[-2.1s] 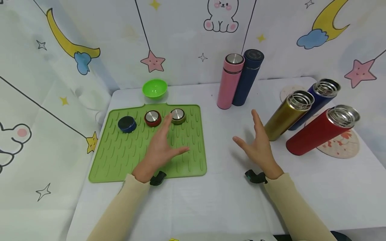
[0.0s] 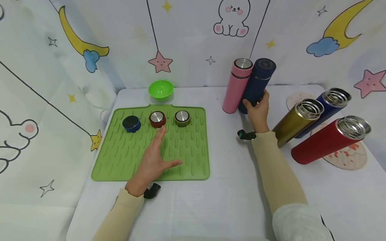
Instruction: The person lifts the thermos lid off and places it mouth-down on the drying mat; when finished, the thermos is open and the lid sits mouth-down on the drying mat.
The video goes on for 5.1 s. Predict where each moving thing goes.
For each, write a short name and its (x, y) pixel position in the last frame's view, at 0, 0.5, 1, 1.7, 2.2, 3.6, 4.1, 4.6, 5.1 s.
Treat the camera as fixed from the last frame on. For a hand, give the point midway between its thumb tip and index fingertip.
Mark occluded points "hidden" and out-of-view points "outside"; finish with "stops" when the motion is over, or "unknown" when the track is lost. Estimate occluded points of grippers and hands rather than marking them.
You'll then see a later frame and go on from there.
navy thermos body: (255, 90) (255, 105) (232, 133) (216, 171) (225, 160) (237, 152) (238, 151) (230, 165) (234, 147)
navy thermos lid with printed black top: (264, 68) (269, 80) (244, 108) (216, 151) (214, 144) (221, 154) (226, 160) (221, 188) (222, 161)
right hand: (254, 92) (254, 106) (230, 136) (215, 169) (220, 155) (230, 152) (231, 154) (228, 162) (232, 147)

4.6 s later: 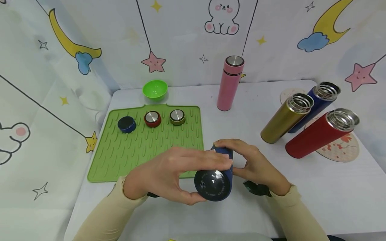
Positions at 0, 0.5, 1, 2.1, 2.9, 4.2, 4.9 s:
navy thermos body: (223, 161) (226, 143) (227, 142) (247, 112) (256, 100) stops
navy thermos lid with printed black top: (213, 183) (213, 158) (212, 153) (138, 146) (116, 150) stops
left hand: (219, 184) (219, 157) (218, 152) (141, 145) (117, 148) (120, 140) (166, 152)
right hand: (222, 159) (225, 144) (226, 141) (247, 115) (257, 104) (252, 114) (231, 100)

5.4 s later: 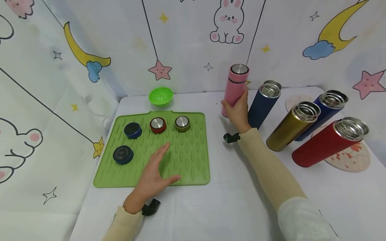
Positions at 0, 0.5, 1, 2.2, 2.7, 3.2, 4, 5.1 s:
pink thermos body: (233, 94) (232, 98) (228, 118) (227, 161) (230, 151) (231, 153) (231, 157) hidden
pink thermos lid with steel top: (239, 72) (238, 76) (234, 96) (214, 173) (213, 158) (222, 162) (220, 169) (222, 196)
left hand: (175, 161) (177, 161) (181, 158) (218, 172) (217, 159) (219, 165) (225, 170) (231, 197)
right hand: (235, 92) (233, 97) (228, 116) (218, 165) (226, 153) (223, 158) (224, 160) (220, 175)

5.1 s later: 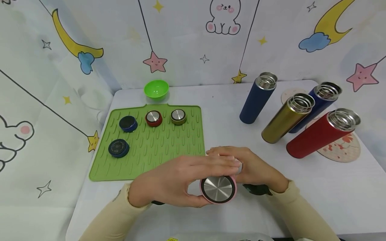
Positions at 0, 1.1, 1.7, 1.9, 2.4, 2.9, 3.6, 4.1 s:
pink thermos body: hidden (230, 143) (239, 134) (245, 129) (254, 122) (257, 119) stops
pink thermos lid with steel top: (218, 187) (215, 154) (199, 149) (190, 146) (163, 145) (159, 145) stops
left hand: (227, 188) (223, 153) (206, 149) (196, 146) (169, 144) (164, 143) stops
right hand: (216, 168) (224, 144) (237, 137) (243, 133) (252, 124) (255, 121) stops

